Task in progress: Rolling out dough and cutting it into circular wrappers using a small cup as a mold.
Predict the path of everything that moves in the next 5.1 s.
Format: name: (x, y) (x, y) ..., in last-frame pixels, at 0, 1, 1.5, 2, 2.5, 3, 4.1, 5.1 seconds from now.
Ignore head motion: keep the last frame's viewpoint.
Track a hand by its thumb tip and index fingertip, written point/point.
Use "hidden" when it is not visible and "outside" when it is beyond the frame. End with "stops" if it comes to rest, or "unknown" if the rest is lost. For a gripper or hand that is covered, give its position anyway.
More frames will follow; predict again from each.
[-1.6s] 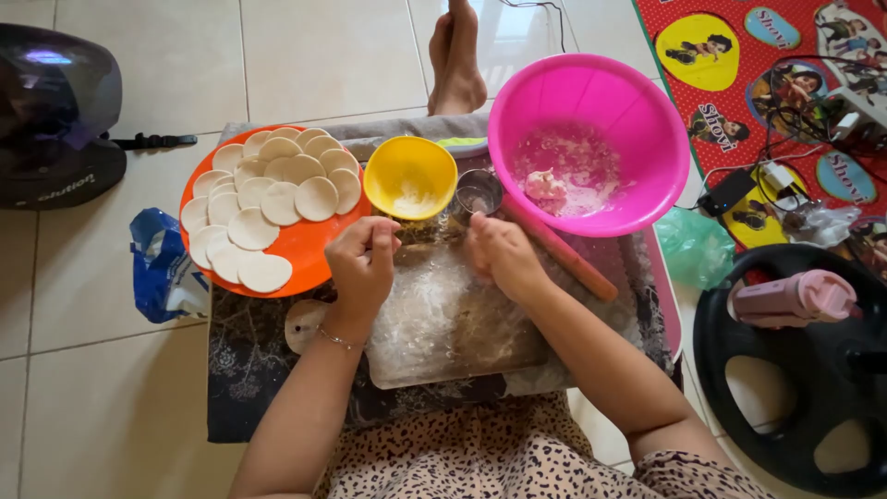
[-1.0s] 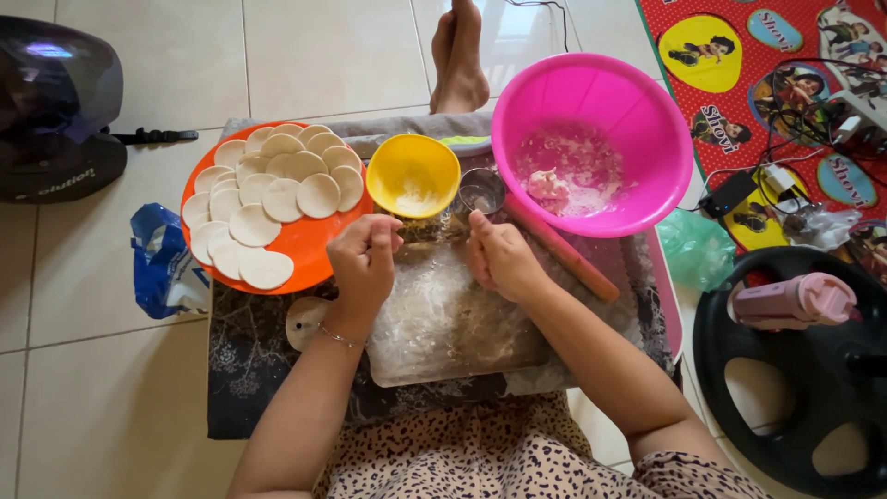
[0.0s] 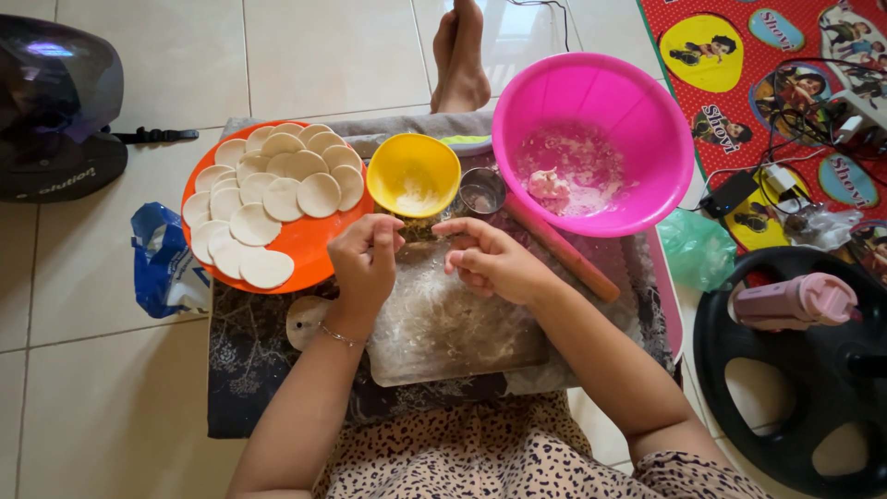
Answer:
small piece of white dough: hidden hidden (458, 255) (462, 263) (458, 259) (457, 298) (458, 287) (459, 322)
left hand: (384, 216)/(402, 230) (384, 216)/(400, 231) (384, 218)/(400, 230) (383, 219)/(401, 232) (386, 218)/(404, 230) (377, 218)/(393, 226) (457, 306)/(439, 271) (465, 324)/(463, 321)
right hand: (455, 255)/(440, 229) (451, 250)/(443, 245) (452, 263)/(438, 240) (456, 253)/(443, 228) (451, 270)/(447, 238) (455, 300)/(455, 288) (483, 320)/(465, 280) (459, 324)/(473, 347)

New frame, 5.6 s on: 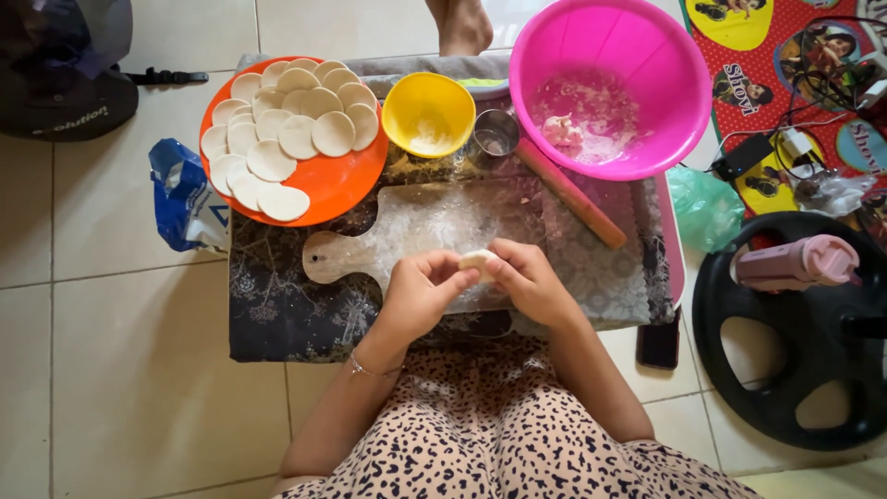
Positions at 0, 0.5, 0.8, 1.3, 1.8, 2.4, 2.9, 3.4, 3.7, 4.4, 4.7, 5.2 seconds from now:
small piece of white dough: (477, 262) (477, 278) (481, 279) (485, 263) (482, 266) (475, 253) (472, 253) (472, 261) (461, 264) (459, 260) (463, 266) (472, 260)
left hand: (477, 276)/(473, 272) (480, 288)/(471, 295) (483, 269)/(484, 271) (478, 266)/(479, 256) (491, 284)/(476, 277) (487, 279)/(476, 265) (473, 259)/(465, 245) (486, 270)/(481, 254) (473, 265)/(469, 258) (470, 260)/(459, 248) (453, 252)/(455, 254) (466, 262)/(461, 260)
right hand: (481, 260)/(496, 287) (482, 266)/(495, 287) (482, 260)/(497, 288) (478, 264)/(502, 288) (483, 248)/(493, 275) (480, 253)/(486, 266) (476, 263)/(485, 274) (467, 279)/(479, 287) (459, 295)/(469, 287) (463, 283)/(474, 286) (463, 287)/(476, 293) (458, 286)/(466, 289)

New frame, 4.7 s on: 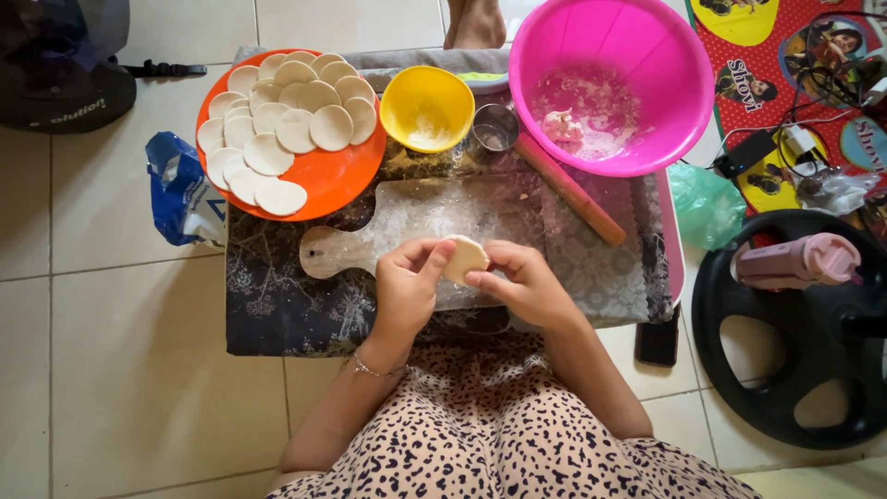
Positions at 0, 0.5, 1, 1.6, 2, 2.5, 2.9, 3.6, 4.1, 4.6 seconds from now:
small piece of white dough: (464, 259) (473, 253) (474, 246) (471, 251) (463, 257) (467, 270) (476, 275) (461, 233) stops
wooden rolling pin: (570, 189) (570, 189) (570, 189) (570, 189) (570, 189) (570, 189) (570, 189) (569, 187) (446, 239) (449, 225)
left hand: (454, 245)/(456, 246) (468, 255)/(462, 253) (474, 260)/(466, 247) (467, 259)/(459, 248) (474, 263)/(462, 248) (466, 263)/(462, 264) (469, 260)/(467, 268) (486, 263)/(458, 221) (411, 228)/(412, 213) (419, 195)/(391, 147)
right hand: (464, 280)/(477, 286) (459, 279)/(467, 282) (464, 276)/(468, 280) (477, 269)/(487, 273) (473, 271)/(484, 272) (467, 257)/(470, 263) (471, 249)/(474, 255) (573, 220)/(589, 194) (498, 263)/(490, 233) (483, 190)/(495, 161)

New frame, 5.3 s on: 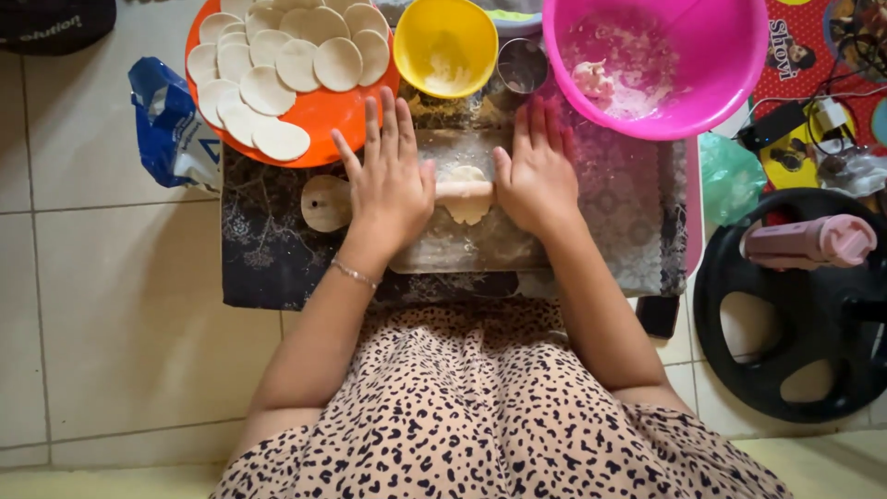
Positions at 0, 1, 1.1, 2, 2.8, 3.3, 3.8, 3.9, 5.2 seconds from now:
wooden rolling pin: (463, 190) (467, 223) (468, 213) (468, 190) (468, 228) (468, 205) (467, 189) (468, 183) (468, 169)
left hand: (431, 160)/(397, 99) (440, 216)/(416, 160) (440, 201)/(412, 143) (429, 162)/(406, 96) (442, 233)/(421, 176) (442, 220)/(432, 194) (433, 144)/(391, 87) (433, 136)/(391, 77) (445, 119)/(390, 62)
right hand: (499, 150)/(529, 109) (499, 210)/(527, 159) (499, 190)/(527, 142) (501, 150)/(533, 109) (502, 218)/(533, 167) (517, 184)/(548, 134) (514, 154)/(544, 114) (513, 149)/(542, 108) (509, 129)/(544, 89)

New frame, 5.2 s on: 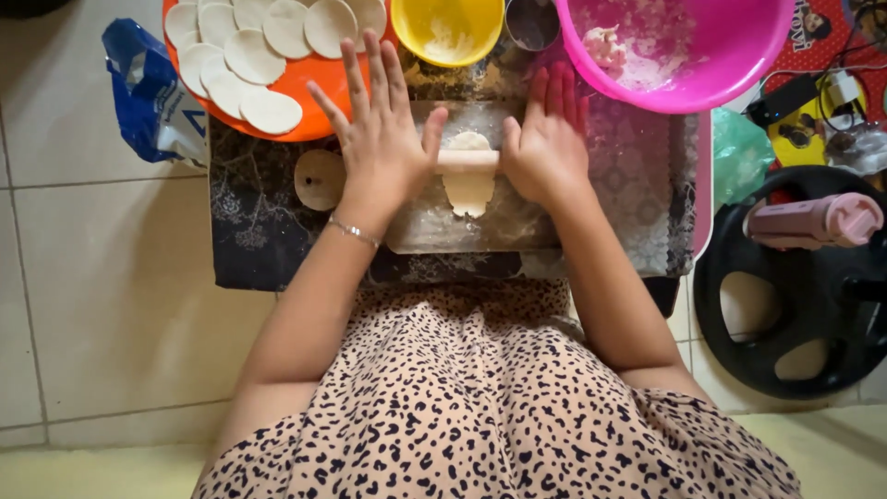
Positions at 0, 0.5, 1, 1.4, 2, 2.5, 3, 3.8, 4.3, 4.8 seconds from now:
small piece of white dough: (468, 177) (468, 177) (468, 177) (468, 177) (475, 191) (527, 119) (500, 170) stops
wooden rolling pin: (467, 161) (468, 163) (469, 173) (460, 206) (567, 130) (608, 118) (490, 165) (496, 191) stops
left hand: (443, 105)/(383, 40) (444, 105)/(383, 43) (446, 135)/(388, 70) (432, 142)/(387, 84) (467, 172)/(469, 151) (540, 110)/(519, 108) (445, 124)/(444, 109) (475, 170)/(452, 103) (478, 169)/(451, 105) (476, 183)/(448, 119)
right hand: (510, 116)/(549, 72) (510, 111)/(549, 75) (509, 135)/(550, 86) (485, 222)/(488, 187) (571, 187)/(584, 166) (604, 184)/(609, 159) (533, 197)/(539, 167) (532, 176)/(558, 127) (531, 174)/(561, 124) (526, 183)/(555, 134)

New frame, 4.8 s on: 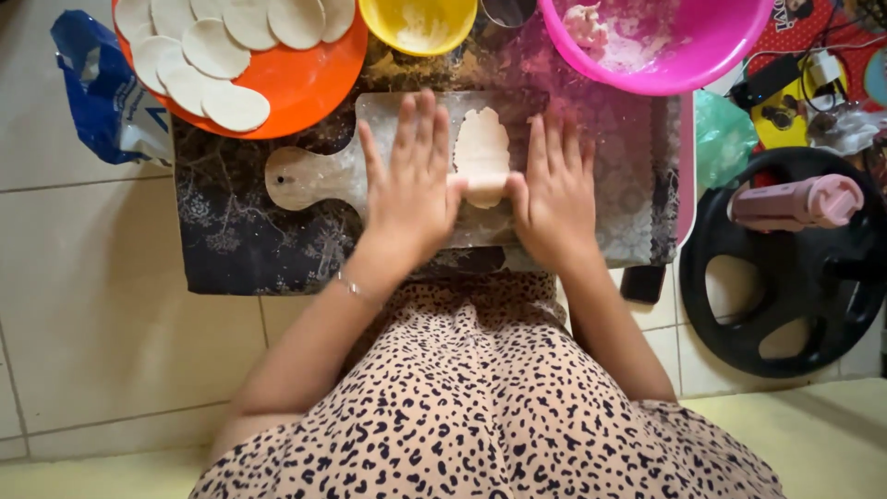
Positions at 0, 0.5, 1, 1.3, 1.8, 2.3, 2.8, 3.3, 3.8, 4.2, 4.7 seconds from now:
small piece of white dough: (482, 157) (482, 157) (482, 157) (482, 157) (482, 157) (482, 157) (491, 184) (481, 207) (455, 187) (449, 191) (449, 191)
wooden rolling pin: (482, 184) (481, 165) (482, 208) (484, 214) (481, 176) (470, 240) (601, 209) (666, 191) (590, 156) (446, 202) (448, 180)
left hand: (462, 172)/(432, 106) (460, 130)/(422, 61) (466, 228)/(449, 162) (467, 244)/(454, 180) (460, 147)/(433, 79) (463, 175)/(471, 137) (490, 153)/(499, 120) (483, 157)/(501, 136) (410, 181)/(392, 142) (418, 156)/(388, 95) (423, 131)/(378, 59)
right hand: (514, 172)/(542, 120) (511, 130)/(537, 76) (506, 227)/(531, 167) (505, 241)/(537, 183) (495, 153)/(528, 85) (517, 245)/(517, 217) (629, 241)/(647, 216) (672, 230)/(704, 210) (615, 212)/(635, 178) (490, 213)/(485, 184) (494, 144)/(508, 88)

